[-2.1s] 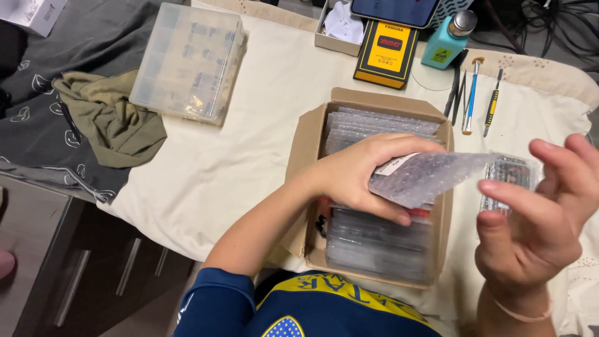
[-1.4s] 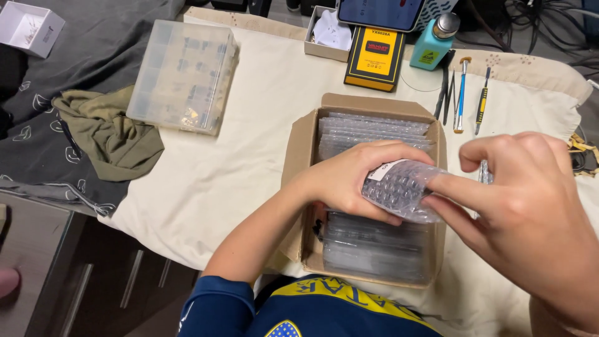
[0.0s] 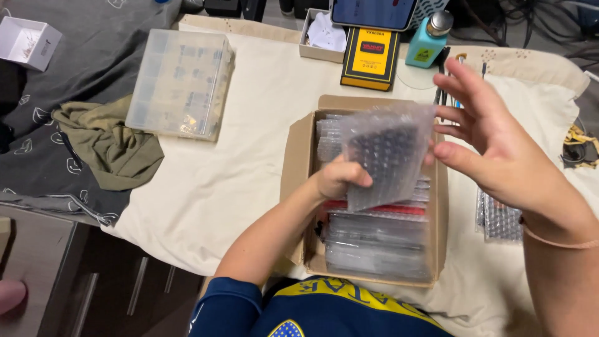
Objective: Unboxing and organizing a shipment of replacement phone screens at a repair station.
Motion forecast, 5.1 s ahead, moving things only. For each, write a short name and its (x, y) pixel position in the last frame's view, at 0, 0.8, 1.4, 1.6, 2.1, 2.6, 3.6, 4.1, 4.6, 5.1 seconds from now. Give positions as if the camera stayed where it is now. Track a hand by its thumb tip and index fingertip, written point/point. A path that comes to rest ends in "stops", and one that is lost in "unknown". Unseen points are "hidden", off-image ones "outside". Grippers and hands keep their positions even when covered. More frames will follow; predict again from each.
bubble-wrapped phone part with white label: hidden hidden hidden hidden (375, 167) (378, 168) (435, 157) (530, 183) (507, 164) (507, 164)
bubble-wrapped silver phone screen: hidden hidden hidden hidden hidden hidden hidden (395, 163) (384, 163) (381, 159)
left hand: (369, 180)/(396, 149) (362, 176)/(368, 166) (363, 137)/(363, 139) (365, 136)/(362, 139) (368, 156)/(370, 136) (372, 147)/(370, 145) (396, 156)/(409, 137) (376, 190)/(378, 178) (369, 152)/(371, 149) (366, 142)/(360, 150)
right hand: (441, 148)/(453, 64) (397, 165)/(393, 159) (396, 188)/(396, 190) (396, 190)/(398, 196) (398, 156)/(398, 153) (396, 165)/(393, 152) (417, 187)/(441, 162) (528, 207)/(543, 195) (404, 198)/(396, 191) (441, 171)/(449, 155)

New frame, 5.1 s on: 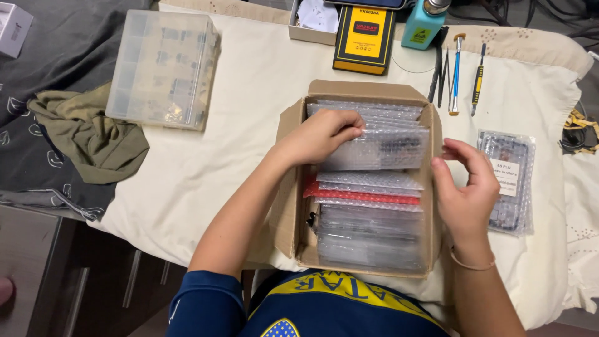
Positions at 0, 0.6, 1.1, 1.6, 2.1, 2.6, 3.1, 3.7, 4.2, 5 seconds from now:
bubble-wrapped silver phone screen: (376, 148) (388, 152) (418, 173) (407, 176) (429, 178) (412, 192) (412, 188) (463, 191) (500, 183) (470, 183)
left hand: (359, 130)/(353, 139) (366, 130)/(371, 135) (372, 154)/(381, 155) (371, 153)/(378, 154) (363, 175)/(378, 149) (351, 160)/(365, 145) (342, 153)/(354, 140) (379, 162)/(391, 136) (359, 153)/(364, 154) (345, 187)/(360, 151)
right hand: (439, 159)/(448, 142) (442, 152)/(446, 147) (453, 164)/(480, 163) (439, 164)/(461, 160) (490, 159)/(508, 148) (487, 181)/(476, 175) (490, 176)/(486, 170) (496, 204)/(517, 169) (521, 215)/(549, 213) (455, 164)/(455, 159)

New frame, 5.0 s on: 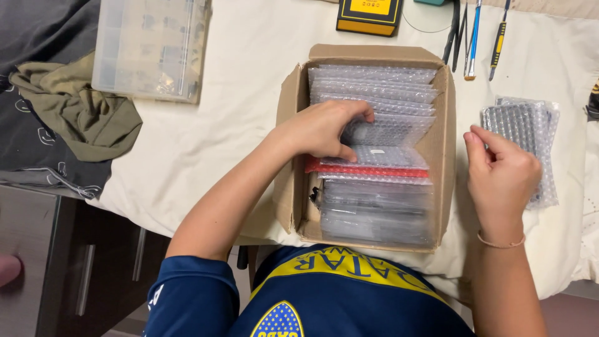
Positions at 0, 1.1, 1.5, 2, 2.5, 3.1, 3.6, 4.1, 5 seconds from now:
red bubble-wrap pouch: (369, 171) (377, 140) (375, 140) (384, 126) (391, 122) (388, 126) (384, 132) stops
bubble-wrapped black screen with connectors: (373, 179) (373, 179) (364, 168) (380, 146) (378, 144) (389, 145) (420, 143) (418, 134) (410, 149)
left hand: (352, 161)/(369, 122) (363, 128)/(363, 131) (362, 122)/(364, 128) (361, 133)/(359, 131) (365, 123)/(365, 127) (372, 131)/(378, 110) (362, 155)/(369, 141) (358, 151)/(351, 150) (351, 148)/(359, 128)
right hand: (473, 136)/(473, 130) (400, 174)/(401, 167) (402, 175)/(406, 178) (407, 174)/(411, 165) (403, 167)/(413, 162) (442, 141)/(452, 140) (492, 131)/(521, 129) (483, 143)/(504, 125) (465, 155)/(484, 140)

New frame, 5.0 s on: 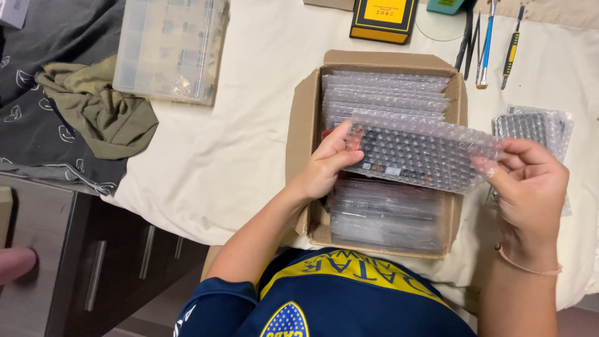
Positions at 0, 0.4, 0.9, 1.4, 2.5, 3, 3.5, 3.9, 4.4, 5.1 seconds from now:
bubble-wrapped black screen with connectors: (421, 153) (405, 160) (401, 149) (411, 142) stops
left hand: (363, 150)/(372, 131) (353, 169)/(362, 160) (370, 169)/(376, 133) (368, 136)/(361, 141) (389, 160)/(380, 135) (370, 145)/(381, 126) (370, 149)/(380, 130) (370, 152)/(378, 131) (385, 172)/(383, 131) (373, 147)/(382, 127)
right hand: (477, 161)/(496, 146) (451, 174)/(454, 172) (412, 172)/(412, 174) (409, 183)/(405, 181) (418, 157)/(423, 162) (410, 192)/(412, 186) (411, 191)/(415, 196) (412, 191)/(412, 195) (430, 163)/(416, 165) (412, 193)/(414, 187)

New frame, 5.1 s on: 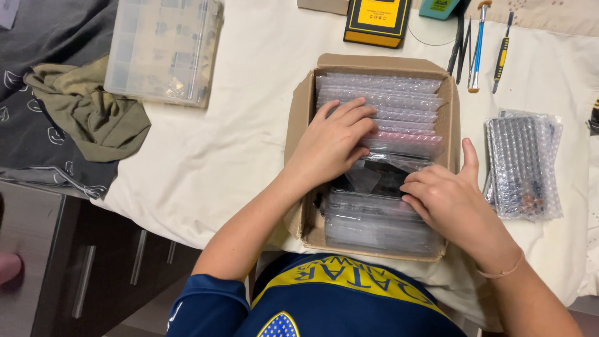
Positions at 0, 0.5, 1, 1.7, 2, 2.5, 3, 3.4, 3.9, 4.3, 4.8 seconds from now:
clear-sleeved screen with orange flex cable: hidden hidden hidden hidden (369, 182) (369, 182) (362, 183) (365, 183) (434, 156) stops
left hand: (363, 151)/(372, 131) (360, 161)/(360, 151) (363, 151)/(360, 150) (367, 151)/(362, 147) (364, 147)/(360, 151) (366, 153)/(361, 154) (367, 149)/(363, 151) (366, 149)/(363, 152) (370, 128)/(380, 133) (400, 148)/(401, 147) (383, 186)/(410, 151)
right hand: (402, 197)/(404, 190) (413, 163)/(406, 162) (405, 194)/(407, 193) (404, 205)/(404, 199) (403, 199)/(400, 195) (405, 172)/(406, 160) (402, 181)/(405, 188) (398, 186)/(398, 195) (435, 180)/(448, 184) (430, 180)/(440, 184) (431, 174)/(450, 185)

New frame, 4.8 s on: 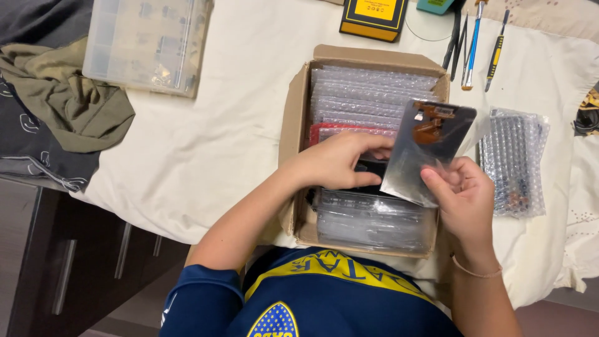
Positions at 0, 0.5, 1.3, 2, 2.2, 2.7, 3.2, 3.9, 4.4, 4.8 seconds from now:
clear-sleeved screen with orange flex cable: (426, 152) (436, 147) (379, 174) (399, 181) (398, 179) hidden hidden hidden hidden hidden
left hand: (379, 183)/(407, 149) (351, 204)/(384, 149) (364, 196)/(367, 183) (364, 193)/(375, 184) (364, 178)/(375, 177) (365, 161)/(376, 162) (362, 166)/(374, 160) stops
right hand: (426, 171)/(444, 183) (433, 166)/(446, 172) (391, 178)/(392, 172) (395, 183)/(404, 173) (408, 180)/(418, 180) (389, 206)/(396, 203) (405, 177)/(412, 182) (398, 200)/(386, 200) (399, 188)/(401, 187) (401, 212)/(404, 209)

